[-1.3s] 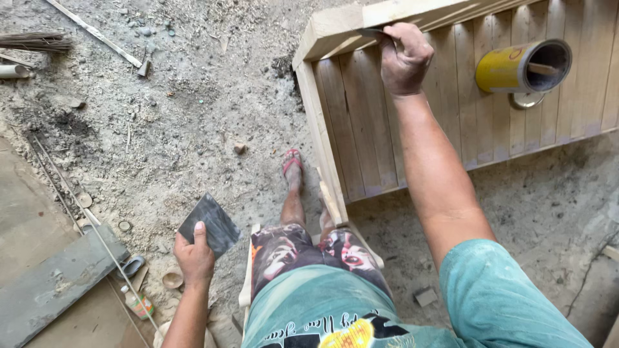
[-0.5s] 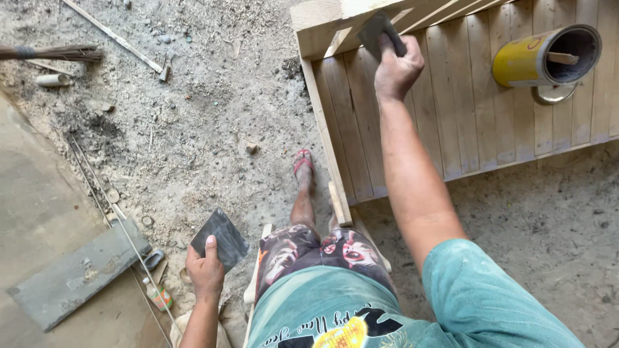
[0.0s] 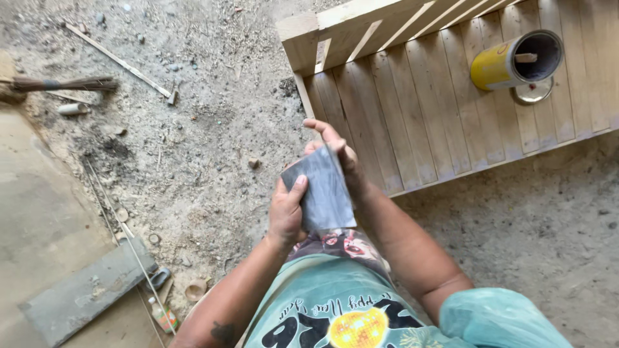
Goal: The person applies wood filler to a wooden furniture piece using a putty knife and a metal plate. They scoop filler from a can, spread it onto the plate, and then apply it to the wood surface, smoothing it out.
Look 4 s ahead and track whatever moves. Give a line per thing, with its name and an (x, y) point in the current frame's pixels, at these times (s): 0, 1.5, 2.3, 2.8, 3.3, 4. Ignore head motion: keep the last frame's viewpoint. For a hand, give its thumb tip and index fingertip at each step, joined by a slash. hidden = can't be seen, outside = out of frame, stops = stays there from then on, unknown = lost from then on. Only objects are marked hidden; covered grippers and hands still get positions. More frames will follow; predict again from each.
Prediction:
large square metal plate: (320, 190) (169, 108) (223, 76) outside (126, 146) (176, 86)
small metal putty scraper: hidden (297, 71) (250, 95) (314, 69) (318, 61) (291, 64)
left hand: (303, 179)/(303, 165) (142, 86)/(156, 78) (205, 68)/(226, 47) outside (129, 135)/(129, 133) (152, 74)/(160, 67)
right hand: (340, 146)/(304, 128) (299, 78)/(298, 62) (262, 95)/(251, 82) (318, 77)/(320, 64) (307, 68)/(315, 55) (289, 76)/(290, 58)

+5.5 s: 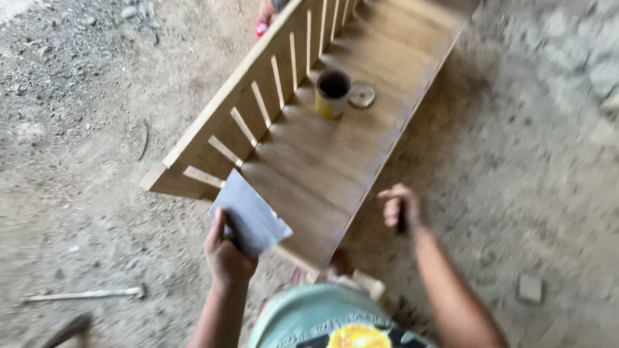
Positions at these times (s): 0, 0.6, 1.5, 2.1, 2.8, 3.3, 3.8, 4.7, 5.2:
large square metal plate: (250, 215) (251, 188) (322, 103) (320, 104) (334, 76) (327, 77) (326, 97) (325, 133) (326, 138)
small metal putty scraper: (401, 217) (410, 190) (359, 82) (403, 76) (424, 59) (428, 41) (427, 48) hidden hidden
long wooden stir stick: hidden hidden (345, 59) (372, 53) (383, 45) (387, 32) (386, 30) hidden hidden
left hand: (221, 212)/(241, 198) (228, 196)/(238, 184) (313, 101)/(316, 98) (315, 104)/(314, 102) (322, 74)/(328, 73) (316, 76)/(322, 75) (315, 96)/(319, 96) (316, 133)/(319, 132) (316, 138)/(320, 137)
right hand: (398, 191)/(389, 198) (396, 164)/(393, 169) (346, 70)/(344, 69) (398, 54)/(394, 55) (422, 47)/(416, 43) (422, 36)/(419, 32) (417, 22)/(409, 22) unknown

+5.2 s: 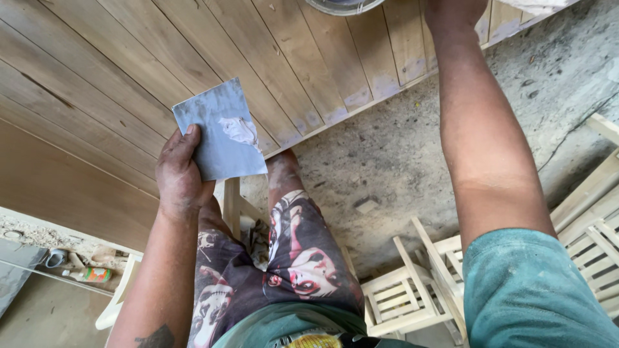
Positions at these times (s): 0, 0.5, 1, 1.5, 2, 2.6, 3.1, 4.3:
large square metal plate: (221, 131) (220, 135) outside outside outside outside outside outside
small metal putty scraper: hidden (399, 31) outside outside outside outside outside outside
left hand: (191, 128)/(208, 115) (190, 144)/(205, 124) outside outside outside outside outside outside

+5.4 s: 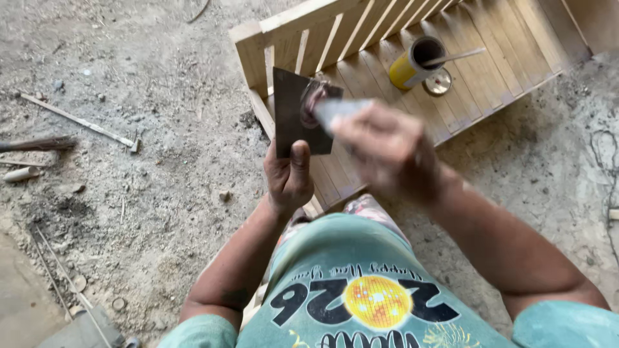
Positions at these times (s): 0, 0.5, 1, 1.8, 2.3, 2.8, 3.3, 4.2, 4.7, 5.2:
large square metal plate: (305, 113) (314, 117) (321, 127) (334, 120) (303, 97) (246, 140) (197, 154) (165, 52) outside outside
small metal putty scraper: (340, 113) (353, 107) (367, 121) (417, 108) (379, 125) (305, 181) (283, 157) (231, 100) (314, 56) (272, 67)
left hand: (302, 150)/(308, 121) (306, 150)/(312, 123) (310, 152)/(316, 127) (303, 138)/(303, 119) (265, 111)/(273, 93) (216, 106)/(241, 100) (156, 121)/(180, 109) (136, 22)/(160, 21) outside outside
right hand: (350, 134)/(340, 125) (363, 141)/(349, 130) (370, 148)/(357, 137) (433, 117)/(436, 107) (391, 136)/(386, 131) (287, 143)/(332, 100) (203, 129)/(219, 87) (225, 122)/(215, 111) (309, 56)/(306, 49) (273, 66)/(275, 63)

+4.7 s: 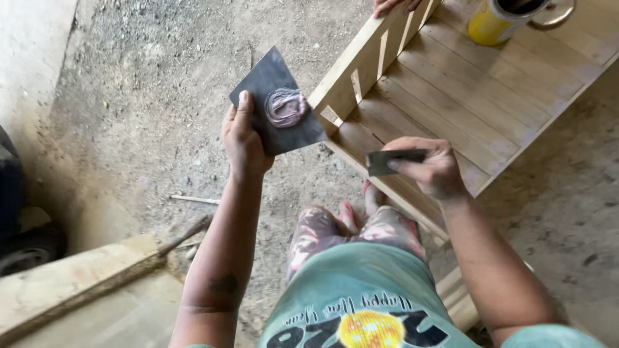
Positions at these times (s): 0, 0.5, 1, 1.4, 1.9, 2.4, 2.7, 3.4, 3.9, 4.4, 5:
large square metal plate: (278, 103) (320, 50) (259, 86) (230, 113) (223, 127) (235, 123) (254, 120) (237, 77) (210, 110) (215, 172) (212, 177)
small metal putty scraper: (392, 161) (339, 131) (325, 119) (316, 135) (318, 118) (328, 120) (316, 134) (279, 75) (321, 94) (321, 94) (336, 93)
left hand: (245, 95)/(263, 87) (307, 31)/(324, 29) (244, 68)/(264, 78) (214, 96)/(233, 99) (207, 112)/(225, 113) (217, 110)/(237, 111) (230, 106)/(248, 105) (217, 76)/(231, 72) (188, 123)/(193, 111) (194, 181)/(194, 171) (191, 187)/(195, 177)
right hand: (386, 166)/(379, 156) (340, 129)/(341, 125) (323, 120)/(325, 114) (318, 137)/(319, 132) (313, 123)/(316, 116) (324, 130)/(322, 122) (318, 142)/(316, 128) (294, 106)/(269, 85) (335, 92)/(322, 92) (327, 92)/(319, 93) (346, 106)/(327, 103)

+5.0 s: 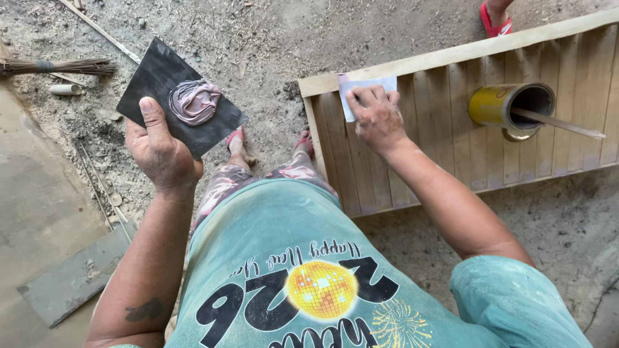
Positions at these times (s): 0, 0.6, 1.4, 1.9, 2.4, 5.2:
large square metal plate: (181, 100) (180, 104) (306, 103) (399, 98) (435, 70) hidden
small metal putty scraper: (366, 94) (364, 88) (386, 122) (478, 164) (425, 180) (342, 97)
left hand: (144, 98)/(154, 82) (143, 104)/(155, 87) (277, 91)/(290, 77) (377, 83)/(390, 65) (431, 46)/(443, 33) unknown
right hand: (364, 113)/(349, 95) (362, 101)/(350, 89) (389, 127)/(378, 113) (458, 167)/(456, 155) (431, 183)/(424, 169) (333, 102)/(344, 95)

